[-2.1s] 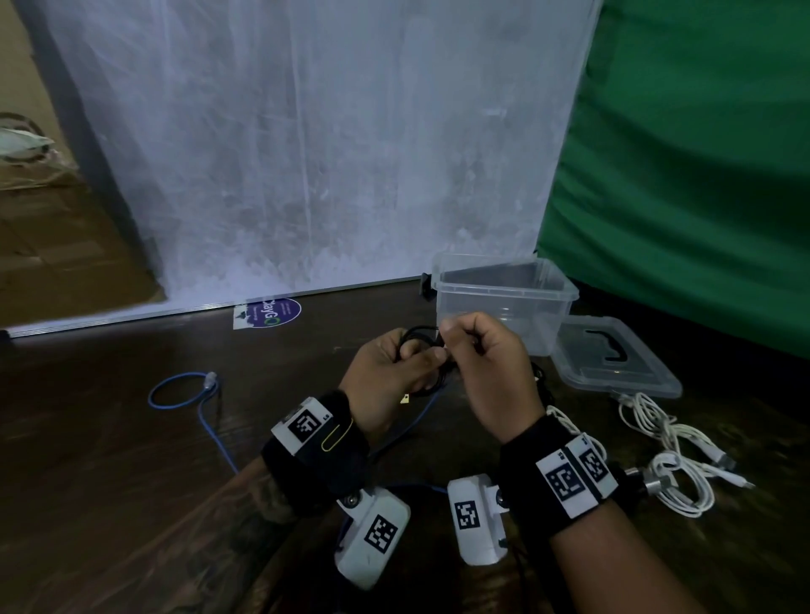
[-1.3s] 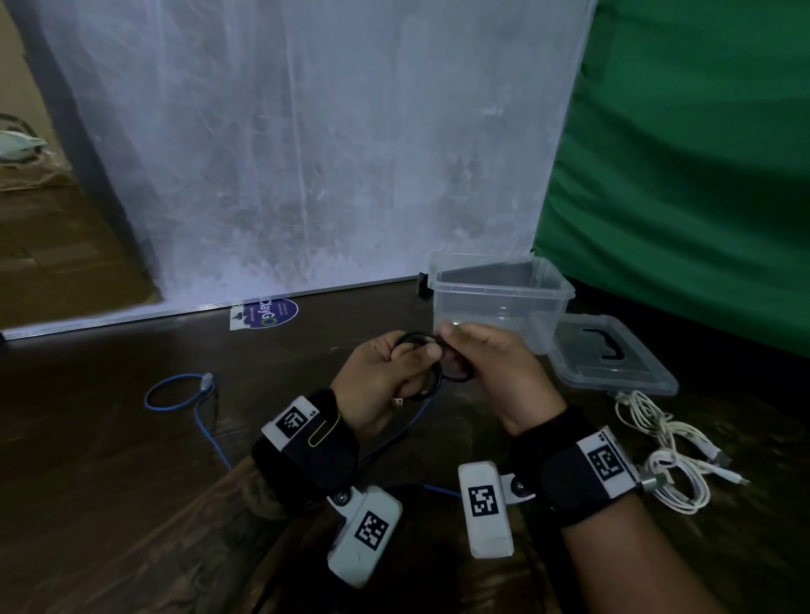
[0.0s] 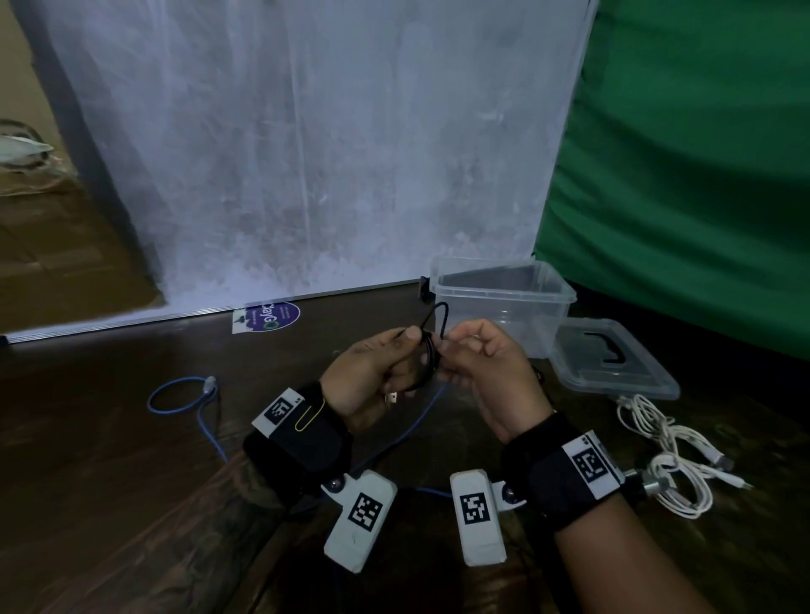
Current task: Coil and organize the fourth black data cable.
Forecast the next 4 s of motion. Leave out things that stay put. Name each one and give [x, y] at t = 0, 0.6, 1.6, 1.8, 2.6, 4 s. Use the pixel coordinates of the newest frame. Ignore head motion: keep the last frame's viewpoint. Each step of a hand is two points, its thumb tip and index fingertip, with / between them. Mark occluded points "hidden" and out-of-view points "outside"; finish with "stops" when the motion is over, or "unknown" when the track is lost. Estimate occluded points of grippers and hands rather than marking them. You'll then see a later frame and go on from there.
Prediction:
black data cable: [428, 352] [430, 339] [423, 357] [419, 353] [443, 376] [414, 355]
left hand: [417, 331]/[437, 346] [423, 333]/[440, 345] [434, 349]/[428, 368] [434, 342]/[427, 364] [431, 362]/[424, 375] [403, 342]/[412, 329]
right hand: [443, 344]/[451, 335] [414, 355]/[425, 322] [448, 324]/[455, 315] [445, 321]/[448, 299] [512, 299]/[503, 307] [428, 357]/[432, 344]

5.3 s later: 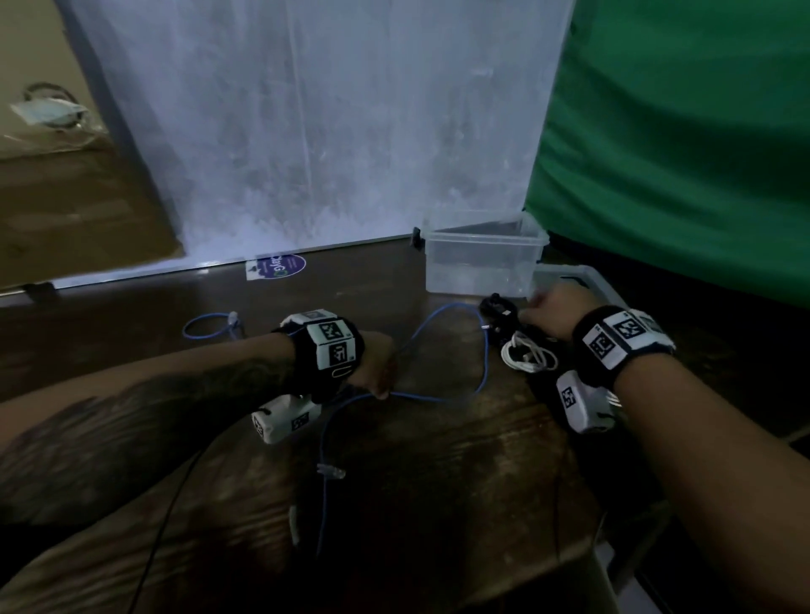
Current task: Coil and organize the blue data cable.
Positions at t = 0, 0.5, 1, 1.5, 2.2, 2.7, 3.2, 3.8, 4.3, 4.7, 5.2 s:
blue data cable: [411, 367] [390, 255] [393, 231] [377, 219] [336, 298] [372, 286] [359, 274] [381, 283] [354, 263] [363, 273] [374, 282]
left hand: [385, 390]/[386, 384] [387, 296]/[385, 300] [314, 225]/[326, 240] [347, 247]/[350, 267] [345, 255]/[354, 252] [383, 284]/[396, 296] [356, 251]/[367, 244] [387, 280]/[400, 296] [353, 247]/[362, 246] [372, 270]/[378, 288] [387, 274]/[404, 282]
right hand: [518, 315]/[530, 319] [465, 237]/[456, 251] [423, 212]/[428, 195] [422, 217]/[416, 225] [351, 316]/[341, 321] [397, 270]/[395, 286] [375, 310]/[358, 304] [404, 269]/[401, 275] [364, 311]/[354, 324] [386, 269]/[380, 285] [405, 263]/[398, 274]

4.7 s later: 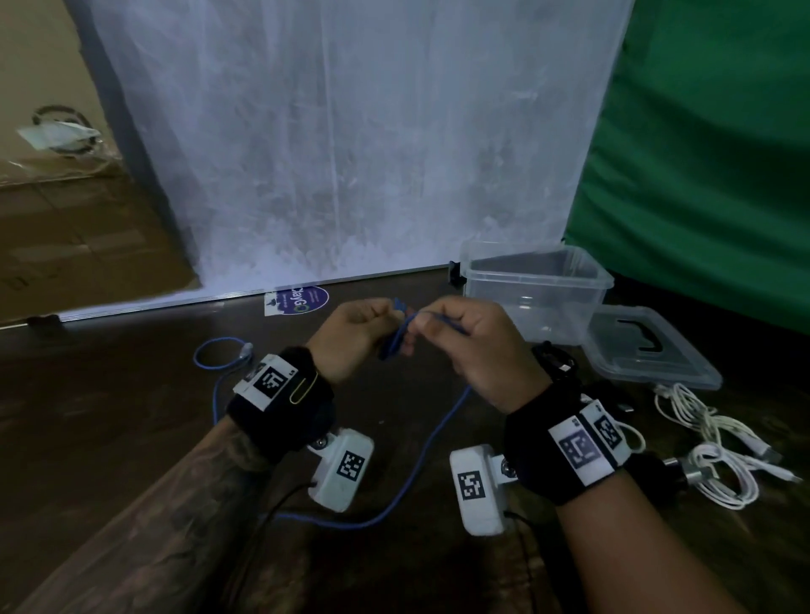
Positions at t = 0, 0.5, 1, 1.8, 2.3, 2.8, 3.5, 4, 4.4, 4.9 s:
blue data cable: [399, 330] [415, 343] [372, 309] [412, 351] [377, 303] [405, 337] [379, 299] [398, 348] [408, 331] [344, 286]
left hand: [404, 314]/[410, 335] [424, 322]/[446, 333] [374, 290]/[388, 291] [420, 334]/[439, 349] [368, 270]/[387, 266] [415, 312]/[428, 332] [368, 266]/[391, 264] [409, 321]/[416, 345] [405, 289]/[410, 313] [330, 254]/[345, 255]
right hand: [423, 316]/[415, 336] [444, 306]/[436, 319] [388, 362]/[379, 373] [443, 306]/[430, 300] [399, 353]/[377, 351] [422, 316]/[421, 324] [394, 352]/[372, 350] [423, 328]/[407, 323] [436, 308]/[414, 300] [384, 367]/[363, 365]

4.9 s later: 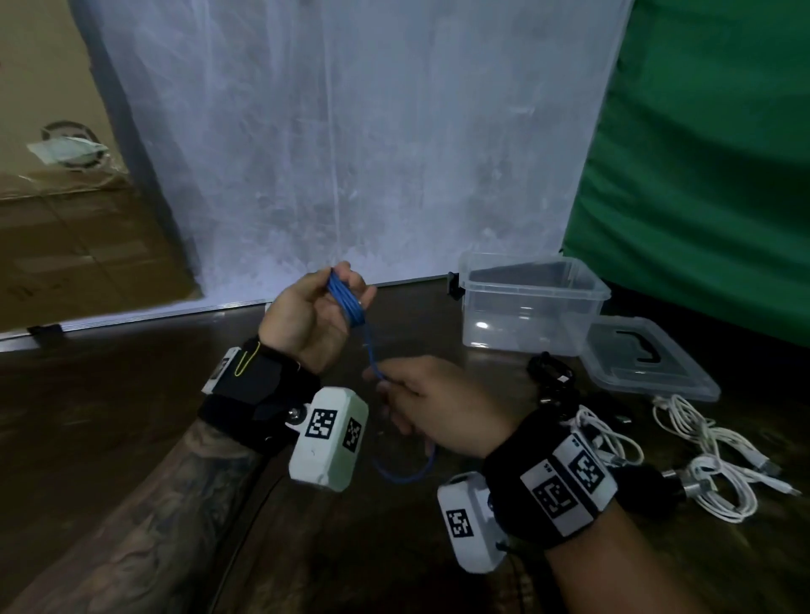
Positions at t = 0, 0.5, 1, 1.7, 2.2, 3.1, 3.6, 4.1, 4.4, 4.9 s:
blue data cable: [347, 300] [407, 355] [403, 338] [415, 357] [395, 368] [411, 381] [427, 390] [435, 397] [433, 395] [474, 431]
left hand: [334, 269]/[347, 270] [421, 309]/[430, 353] [394, 300]/[382, 328] [394, 326]/[404, 351] [367, 342]/[377, 357] [391, 350]/[401, 370] [405, 360]/[418, 374] [436, 368]/[433, 390] [431, 360]/[426, 391] [476, 398]/[476, 416]
right hand: [386, 380]/[365, 377] [429, 318]/[427, 343] [418, 335]/[397, 322] [424, 348]/[407, 341] [436, 366]/[433, 363] [443, 346]/[435, 343] [401, 363]/[429, 355] [434, 342]/[431, 351] [436, 335]/[435, 360] [558, 283]/[549, 297]

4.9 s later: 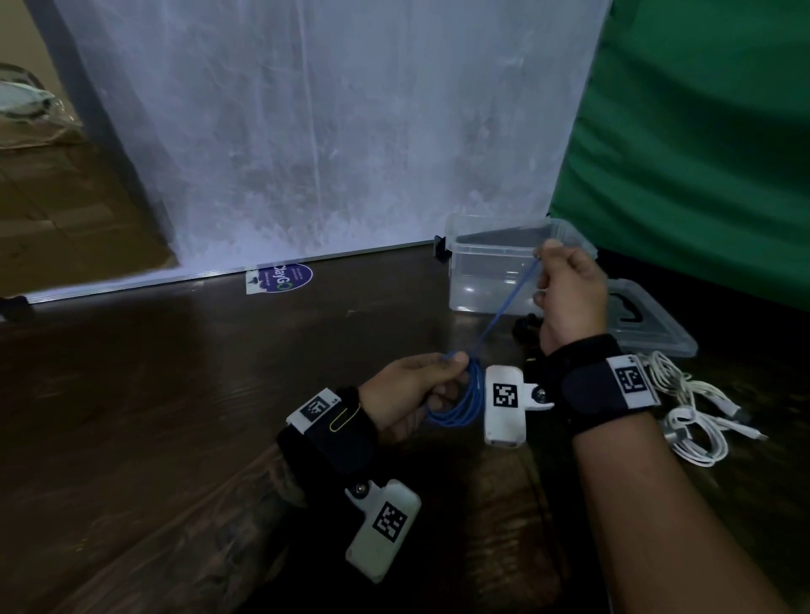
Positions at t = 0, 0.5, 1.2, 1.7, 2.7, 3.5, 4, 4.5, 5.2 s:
blue data cable: [461, 391] [416, 345] [413, 342] [420, 346] [422, 352] [415, 352] [414, 349] [421, 356] [407, 335]
left hand: [463, 359]/[463, 376] [403, 322]/[410, 336] [401, 323]/[420, 326] [426, 334]/[427, 333] [434, 339]/[437, 332] [424, 336]/[424, 337] [420, 322]/[418, 334] [439, 328]/[430, 338] [397, 319]/[412, 318]
right hand: [545, 243]/[536, 257] [464, 298]/[467, 284] [400, 322]/[411, 310] [432, 296]/[429, 308] [429, 302]/[418, 307] [437, 319]/[424, 309] [434, 303]/[421, 309] [469, 250]/[467, 270] [419, 304]/[408, 318]

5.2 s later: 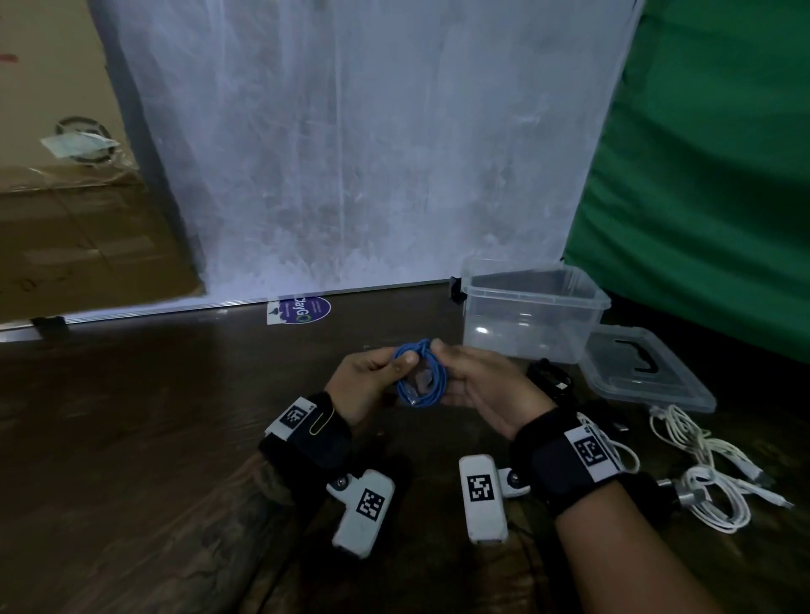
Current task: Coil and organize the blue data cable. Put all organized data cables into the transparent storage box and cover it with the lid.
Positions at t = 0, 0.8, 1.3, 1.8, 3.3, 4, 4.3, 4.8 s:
black data cable: [548, 373] [548, 373] [548, 373] [548, 373] [541, 371] [515, 287] [517, 333] [517, 333]
blue data cable: [420, 373] [420, 379] [428, 345] [520, 264] [483, 330] stops
left hand: [412, 358]/[425, 358] [415, 353]/[429, 345] [431, 315]/[434, 311] [486, 282]/[482, 266] [478, 290]/[483, 296] [470, 286]/[476, 298] [468, 288]/[479, 298] [472, 284]/[479, 288]
right hand: [433, 344]/[421, 357] [428, 378]/[418, 382] [448, 347]/[449, 333] [526, 264]/[533, 263] [547, 383]/[565, 380] [521, 290]/[539, 287] [523, 291]/[537, 294] [529, 421]/[537, 406]

